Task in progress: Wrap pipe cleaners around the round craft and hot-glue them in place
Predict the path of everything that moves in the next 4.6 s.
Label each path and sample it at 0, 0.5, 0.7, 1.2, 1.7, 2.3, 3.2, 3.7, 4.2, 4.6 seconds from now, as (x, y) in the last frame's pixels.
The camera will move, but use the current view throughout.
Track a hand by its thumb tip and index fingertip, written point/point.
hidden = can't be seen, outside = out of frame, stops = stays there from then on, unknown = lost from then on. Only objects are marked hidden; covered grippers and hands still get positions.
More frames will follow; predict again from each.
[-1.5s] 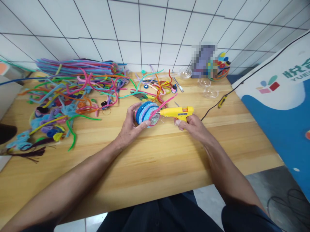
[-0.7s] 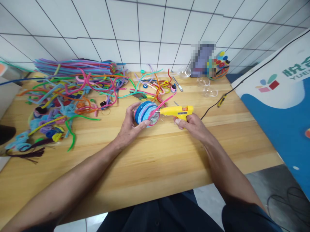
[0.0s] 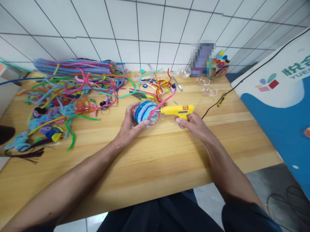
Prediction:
yellow hot glue gun: (179, 111) (178, 112) (180, 110) (179, 111) (175, 114) (174, 115) (176, 113) (174, 115) (179, 110) (181, 109)

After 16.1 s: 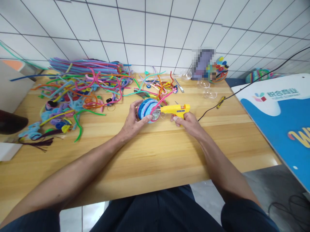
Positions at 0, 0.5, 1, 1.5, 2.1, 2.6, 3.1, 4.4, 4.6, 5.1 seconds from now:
yellow hot glue gun: (177, 110) (201, 95) (197, 93) stops
pink pipe cleaner: (160, 102) (162, 102) (163, 103) (161, 104) (163, 105) (164, 107) (165, 108) (163, 112) stops
right hand: (171, 118)/(172, 119) (193, 99)/(194, 99) (192, 95)/(199, 90) (154, 109)/(157, 108) (154, 111)/(156, 109) (155, 110)/(160, 112) (155, 111)/(159, 113) (154, 113)/(159, 115) (153, 114)/(157, 115) (156, 116)/(158, 117)

